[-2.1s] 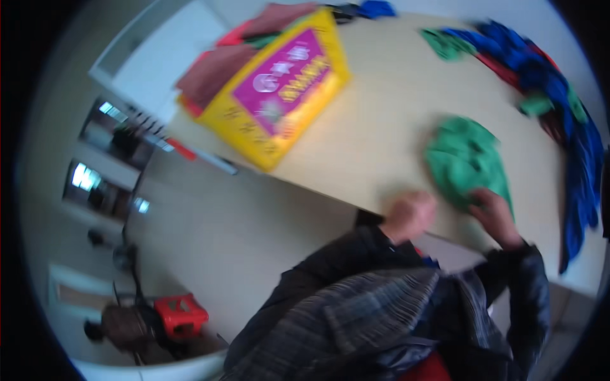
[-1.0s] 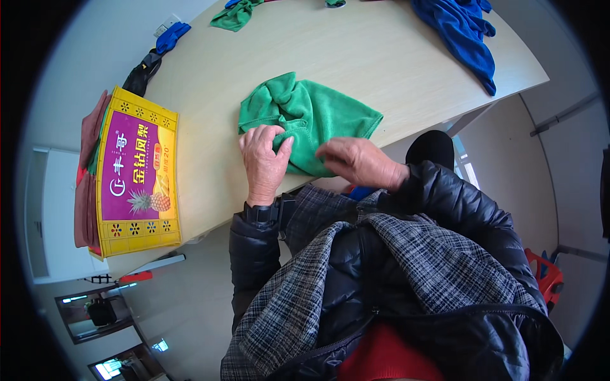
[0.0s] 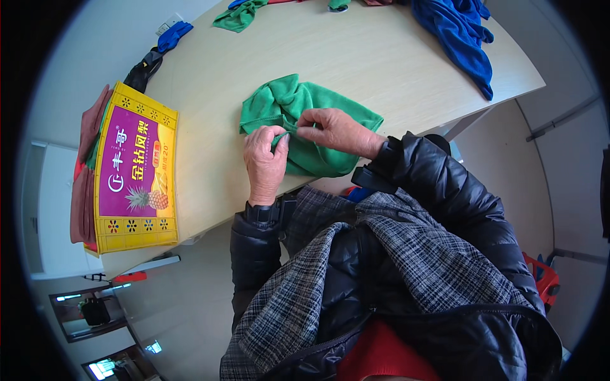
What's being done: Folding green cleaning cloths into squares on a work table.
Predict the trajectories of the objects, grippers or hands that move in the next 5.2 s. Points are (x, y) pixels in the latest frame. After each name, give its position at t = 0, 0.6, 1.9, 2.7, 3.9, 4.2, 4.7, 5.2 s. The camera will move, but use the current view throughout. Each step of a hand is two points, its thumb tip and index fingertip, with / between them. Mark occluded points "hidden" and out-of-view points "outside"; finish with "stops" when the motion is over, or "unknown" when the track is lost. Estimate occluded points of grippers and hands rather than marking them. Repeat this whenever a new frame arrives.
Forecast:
green cleaning cloth: (307, 124) (310, 111) (325, 95) (298, 89) (291, 118) (286, 119) (291, 118) (298, 42)
left hand: (287, 137)/(282, 134) (262, 136)/(256, 131) (250, 126)/(242, 126) (165, 124)/(153, 132) (162, 131)/(163, 129) (166, 130)/(163, 127) (172, 139)/(170, 128) (181, 46)/(182, 46)
right hand: (302, 136)/(302, 130) (335, 82)/(331, 71) (411, 43)/(409, 37) outside (404, 60)/(400, 60) (411, 48)/(403, 40) (427, 21)/(420, 18) outside

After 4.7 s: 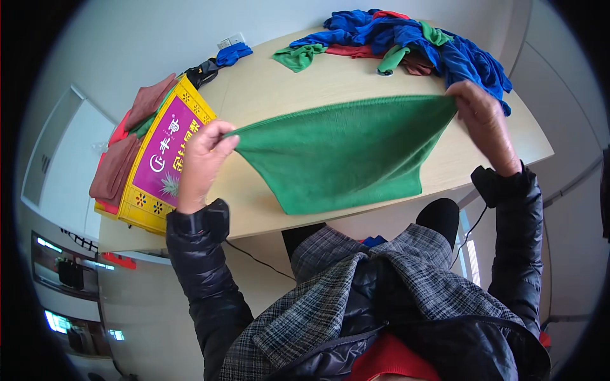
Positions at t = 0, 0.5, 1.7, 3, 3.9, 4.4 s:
green cleaning cloth: (343, 154) (357, 94) (346, 167) (338, 164) stops
left hand: (239, 140)/(238, 130) (260, 65)/(260, 65) (262, 199)/(265, 193) (346, 214)/(344, 186) stops
right hand: (457, 97)/(453, 94) (443, 33)/(436, 30) (391, 223)/(389, 221) (336, 138)/(335, 118) (298, 139)/(296, 124) (312, 150)/(308, 130)

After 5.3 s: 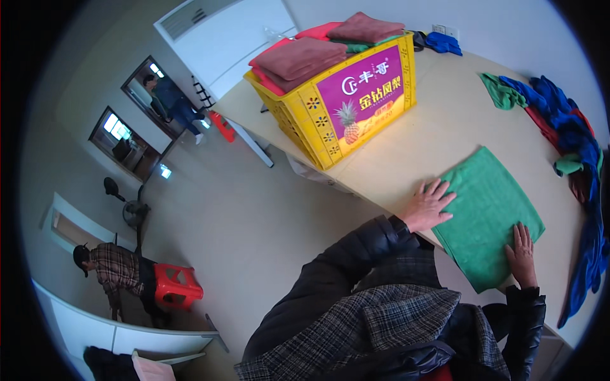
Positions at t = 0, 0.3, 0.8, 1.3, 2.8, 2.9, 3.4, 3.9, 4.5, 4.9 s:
left hand: (452, 212)/(453, 189) (454, 224)/(453, 198) (473, 212)/(473, 189) (473, 215)/(476, 191) (423, 206)/(428, 189) (420, 217)/(427, 201) (436, 234)/(442, 231) (441, 230)/(443, 228) (436, 236)/(438, 234) (438, 254)/(450, 241)
right hand: (510, 250)/(518, 227) (516, 235)/(521, 211) (491, 251)/(502, 230) (493, 255)/(505, 234) (497, 266)/(511, 246) (494, 273)/(508, 253) (461, 269)/(468, 255) (462, 267)/(468, 254) (466, 269)/(468, 265) (480, 229)/(489, 208)

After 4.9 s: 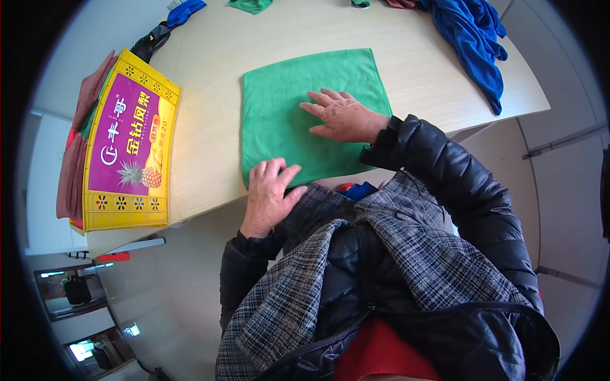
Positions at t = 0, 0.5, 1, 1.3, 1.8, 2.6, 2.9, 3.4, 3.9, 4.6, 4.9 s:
left hand: (299, 189)/(295, 169) (331, 185)/(329, 162) (324, 169)/(321, 146) (293, 167)/(292, 143) (278, 153)/(272, 127) (291, 145)/(275, 121) (271, 120)/(255, 102) (289, 89)/(271, 74) (293, 85)/(275, 71) (317, 136)/(296, 110) (310, 149)/(288, 126)
right hand: (314, 128)/(305, 103) (307, 89)/(306, 69) (306, 89)/(304, 68) (296, 93)/(298, 74) (296, 93)/(301, 70) (299, 112)/(294, 86) (309, 109)/(303, 83) (320, 69)/(320, 48) (342, 62)/(339, 43) (368, 120)/(361, 93) (377, 120)/(371, 96)

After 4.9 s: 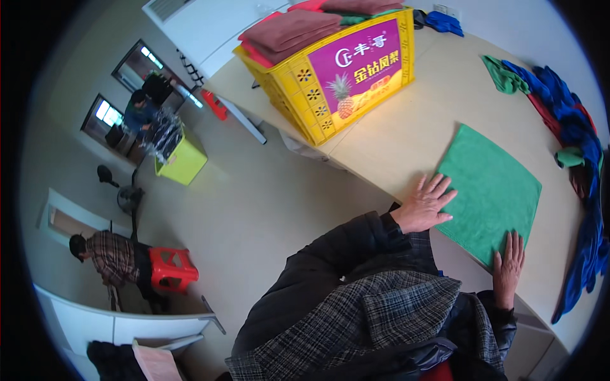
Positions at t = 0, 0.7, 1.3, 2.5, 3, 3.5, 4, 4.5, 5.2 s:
green cleaning cloth: (486, 192) (486, 192) (484, 214) (475, 193) (473, 197) (474, 203) stops
left hand: (449, 220)/(453, 191) (449, 250)/(462, 216) (416, 227)/(433, 217) (443, 152)/(443, 143) (435, 171)/(436, 151) (460, 191)/(467, 169) (467, 214)/(480, 198) (477, 222)/(495, 201) (478, 219)/(492, 198)
right hand: (498, 254)/(511, 234) (480, 264)/(498, 239) (493, 289)/(507, 263) (533, 205)/(537, 200) (531, 230)/(540, 218) (539, 231)/(551, 212) (516, 239)/(522, 222) (511, 238)/(519, 218) (506, 243)/(518, 214)

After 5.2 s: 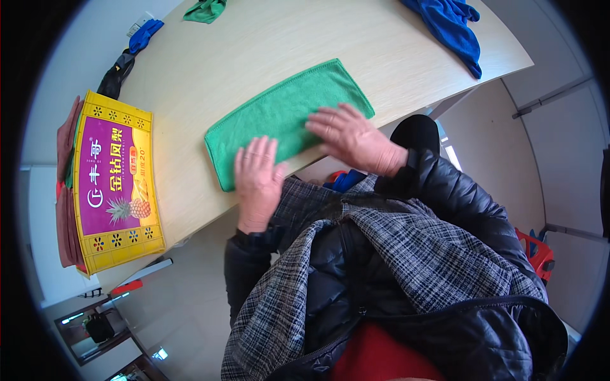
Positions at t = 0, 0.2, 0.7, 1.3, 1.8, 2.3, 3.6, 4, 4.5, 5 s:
green cleaning cloth: (287, 120) (287, 120) (283, 137) (284, 135) (267, 78) (274, 93) (284, 132) stops
left hand: (280, 164)/(270, 139) (226, 147)/(220, 129) (223, 147)/(220, 135) (219, 168)/(216, 163) (153, 87)/(148, 81) (198, 159)/(198, 150) (284, 142)/(276, 115) (249, 182)/(236, 158) (255, 118)/(242, 98) (251, 101)/(237, 82)
right hand: (326, 147)/(308, 118) (334, 98)/(325, 80) (337, 94)/(330, 87) (351, 125)/(350, 120) (351, 7)/(347, 1) (370, 98)/(369, 94) (306, 174)/(295, 148) (318, 159)/(306, 130) (284, 168)/(276, 132) (275, 116)/(275, 85)

